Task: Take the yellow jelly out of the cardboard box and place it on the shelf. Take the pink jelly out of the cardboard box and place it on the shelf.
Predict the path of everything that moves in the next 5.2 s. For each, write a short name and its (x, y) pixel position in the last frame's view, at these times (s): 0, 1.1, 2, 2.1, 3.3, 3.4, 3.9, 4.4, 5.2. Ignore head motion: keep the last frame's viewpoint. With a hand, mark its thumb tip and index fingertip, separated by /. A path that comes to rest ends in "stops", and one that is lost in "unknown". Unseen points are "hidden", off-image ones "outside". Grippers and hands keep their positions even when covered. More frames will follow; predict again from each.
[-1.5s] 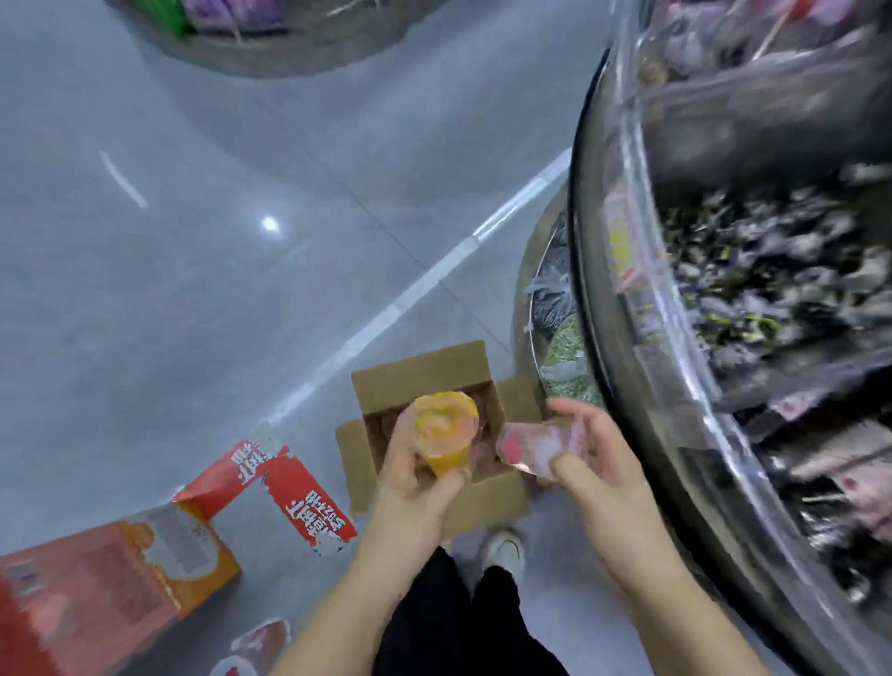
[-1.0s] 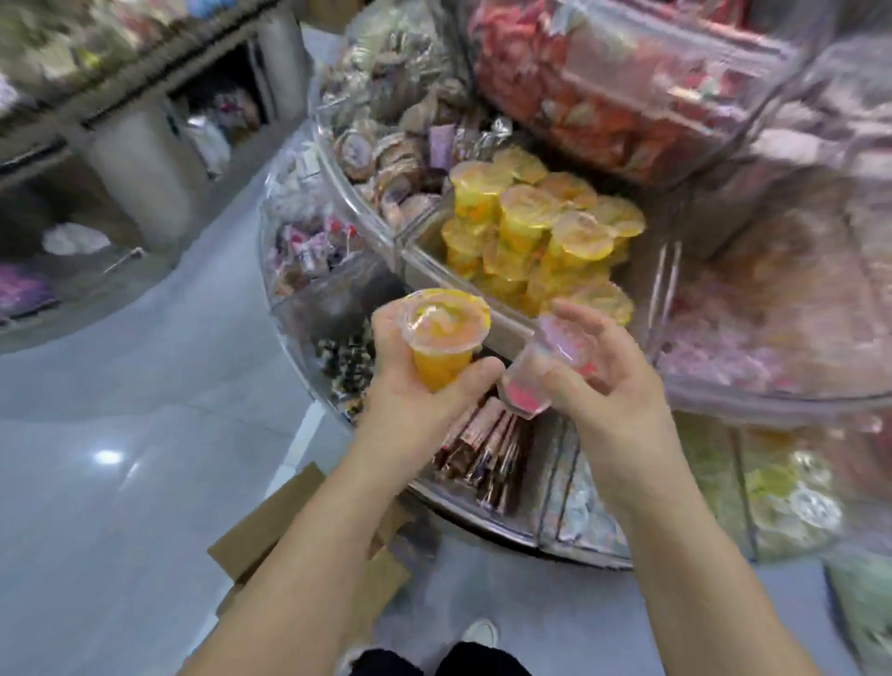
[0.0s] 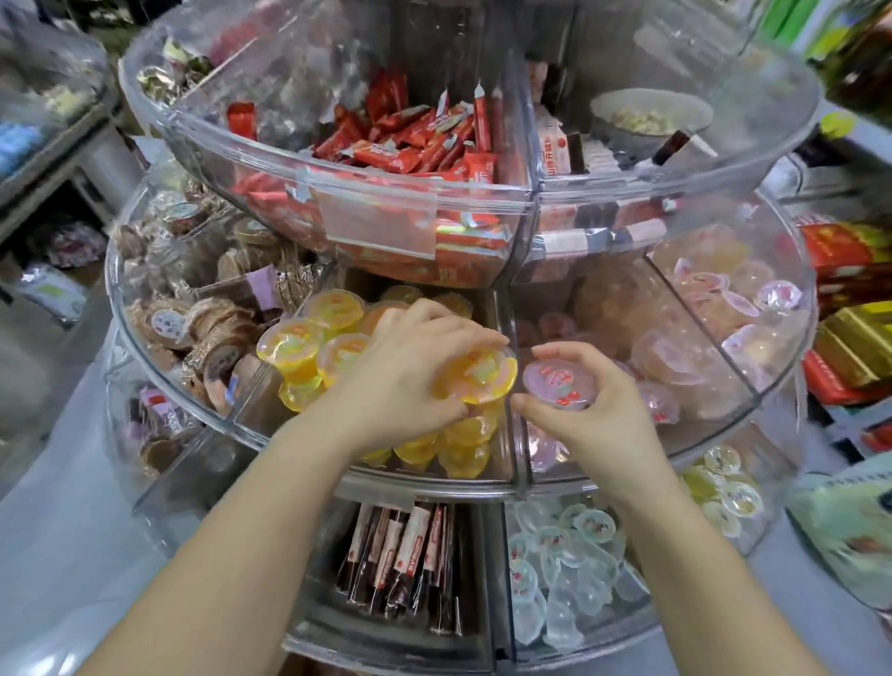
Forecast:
pink jelly cup: (559, 385) (585, 374) (519, 316) (511, 315) hidden hidden hidden hidden hidden
left hand: (478, 407)/(510, 337) (507, 388)/(503, 360) (563, 357)/(569, 340) (567, 359)/(573, 343) outside outside outside outside outside
right hand: (508, 398)/(527, 356) (555, 401)/(580, 338) (516, 328)/(521, 316) (510, 328)/(516, 312) outside outside (355, 668)/(346, 660) outside outside

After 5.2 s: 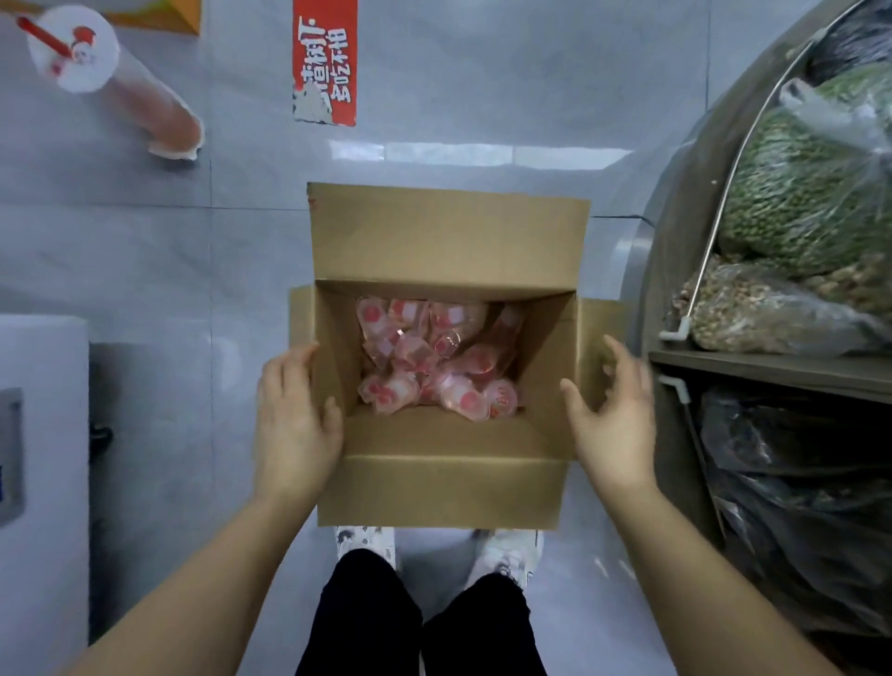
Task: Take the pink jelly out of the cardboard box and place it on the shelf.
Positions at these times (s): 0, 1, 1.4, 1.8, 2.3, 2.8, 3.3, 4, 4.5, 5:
left hand: (322, 406)/(317, 348) (416, 397)/(400, 354) unknown
right hand: (568, 381)/(597, 339) (482, 386)/(466, 391) unknown

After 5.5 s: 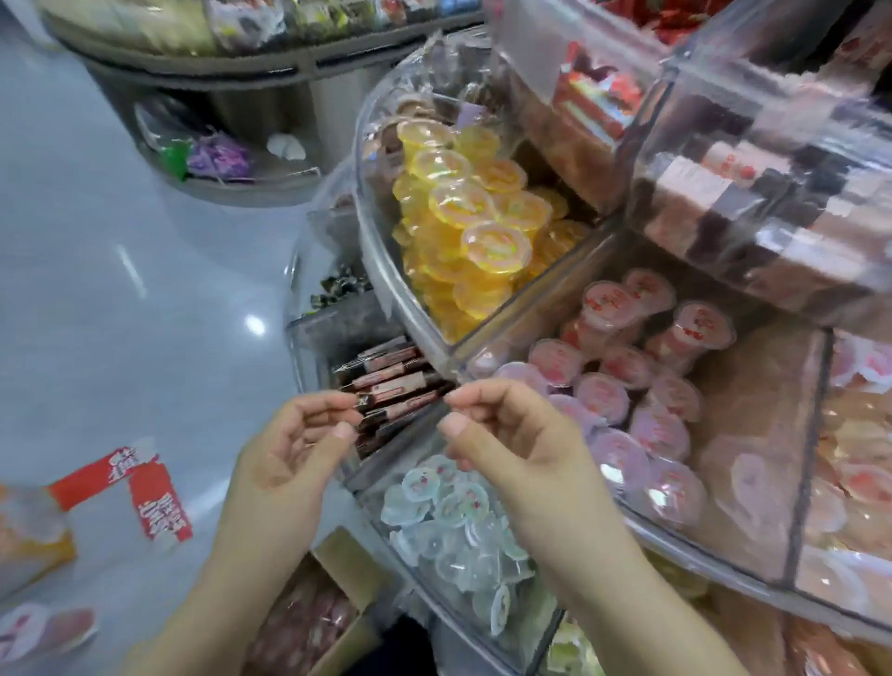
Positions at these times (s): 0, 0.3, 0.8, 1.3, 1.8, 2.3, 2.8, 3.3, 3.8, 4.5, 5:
pink jelly cup: hidden hidden hidden (258, 642) (79, 671) (566, 534) (689, 395) (609, 365) (608, 362) (694, 382) (691, 389)
pink jelly cup: hidden hidden hidden (303, 610) (211, 605) (767, 624) (769, 446) (661, 356) (657, 336) stops
left hand: (349, 426)/(366, 404) (206, 671)/(210, 654) (290, 651)/(284, 630) (272, 631)/(261, 632) (111, 636)/(132, 630) (617, 627)/(579, 507) (747, 456)/(718, 370) (600, 405)/(624, 361) (607, 406)/(623, 358) (688, 397)/(683, 352) (661, 335)/(672, 319)
right hand: (430, 426)/(440, 418) outside (310, 629)/(312, 612) (305, 626)/(300, 606) (198, 642)/(209, 572) (649, 636)/(746, 546) (694, 456)/(750, 414) (633, 364)/(644, 359) (616, 346)/(634, 349) (641, 388)/(686, 366) (650, 398)/(683, 373)

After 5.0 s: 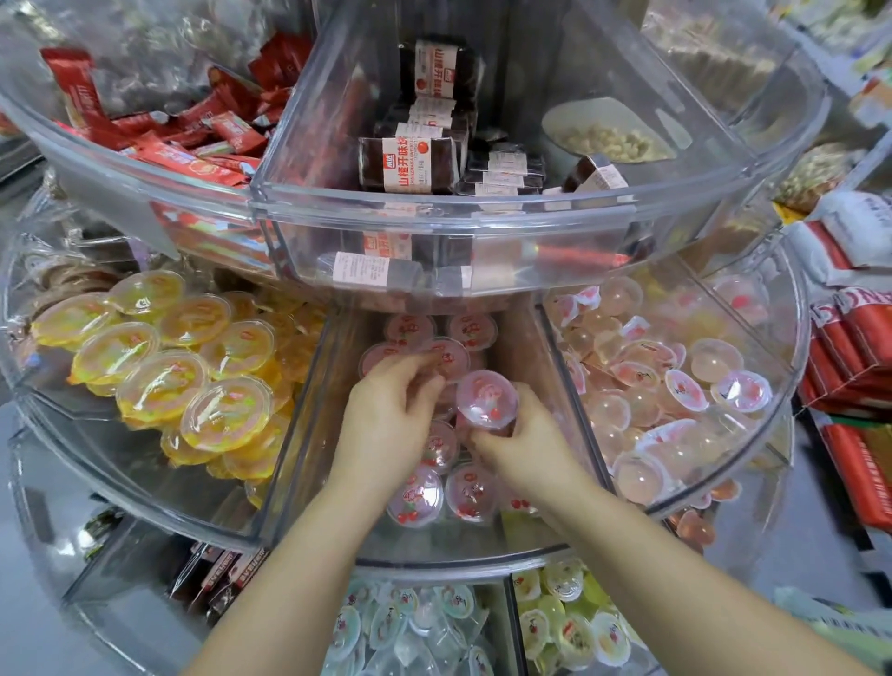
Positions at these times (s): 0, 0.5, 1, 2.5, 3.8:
pink jelly cup: (486, 400) (493, 375) (492, 370) hidden (491, 371)
left hand: (436, 377)/(438, 354) (416, 389)/(445, 363) (436, 395)/(445, 359) outside outside
right hand: (464, 427)/(476, 387) (475, 391)/(497, 379) (474, 395)/(476, 384) outside outside

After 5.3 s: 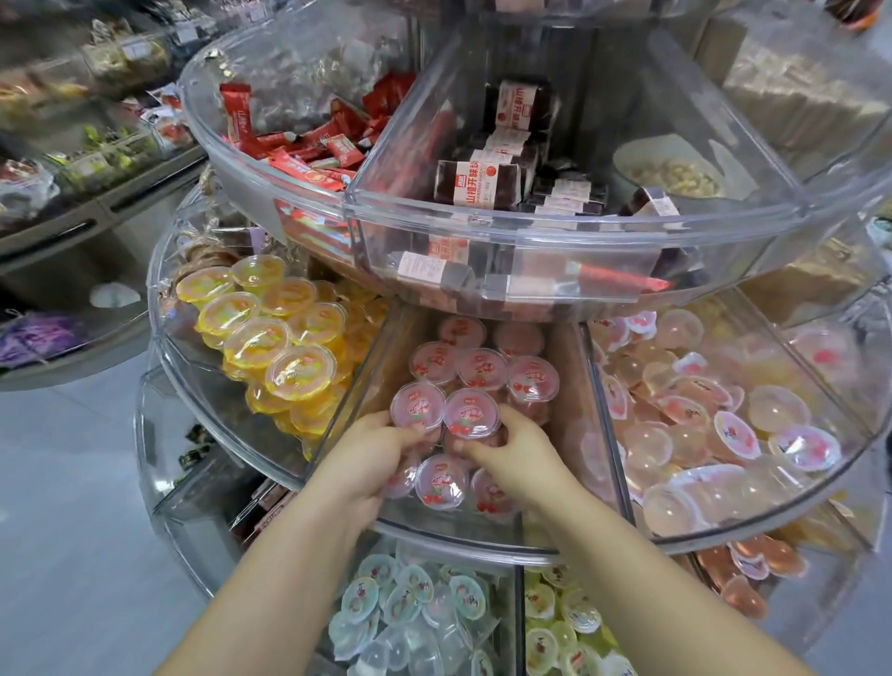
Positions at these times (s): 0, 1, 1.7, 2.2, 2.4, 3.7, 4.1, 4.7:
pink jelly cup: hidden hidden hidden hidden hidden outside outside (458, 446)
pink jelly cup: hidden hidden hidden hidden hidden outside (510, 651) (528, 429)
left hand: (427, 431)/(434, 424) (424, 419)/(424, 416) outside outside outside outside outside/(379, 621) (482, 474)/(461, 417)
right hand: (449, 442)/(463, 410) (454, 440)/(466, 405) outside outside outside outside outside/(462, 635) (506, 442)/(521, 412)

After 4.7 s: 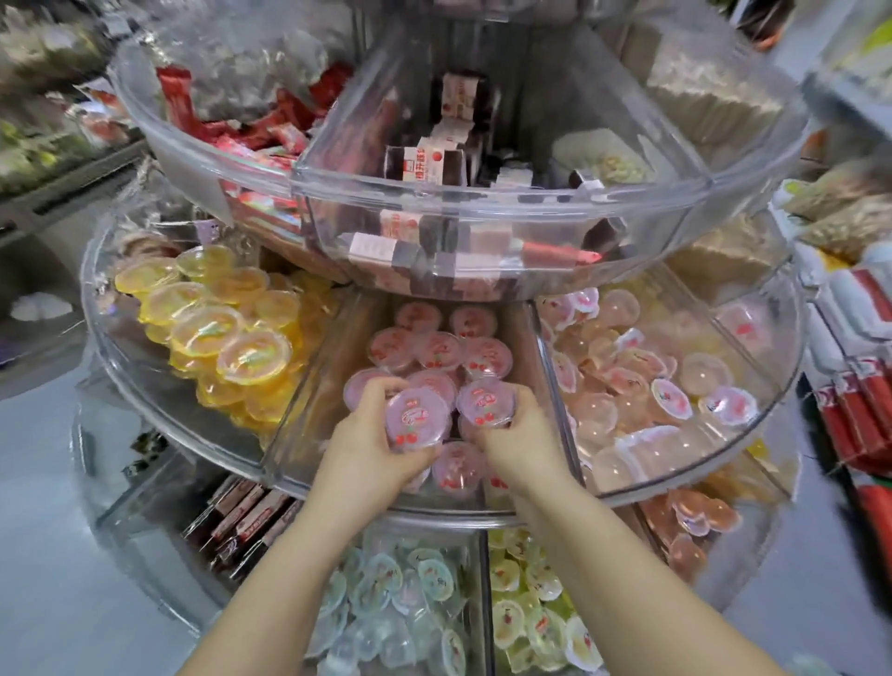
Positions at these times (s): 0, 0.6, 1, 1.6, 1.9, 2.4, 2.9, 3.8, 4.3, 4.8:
pink jelly cup: (417, 418) (365, 439) (362, 439) (348, 430) (347, 428) (312, 457) hidden hidden hidden hidden
left hand: (442, 446)/(419, 392) (377, 470)/(375, 407) (377, 467)/(345, 401) (341, 448)/(353, 403) (334, 445)/(347, 402) (218, 573)/(230, 550) outside outside outside outside
right hand: (464, 418)/(477, 389) (456, 444)/(493, 406) (416, 442)/(416, 434) (363, 435)/(353, 438) (358, 430)/(353, 431) (308, 534)/(298, 538) outside outside outside outside

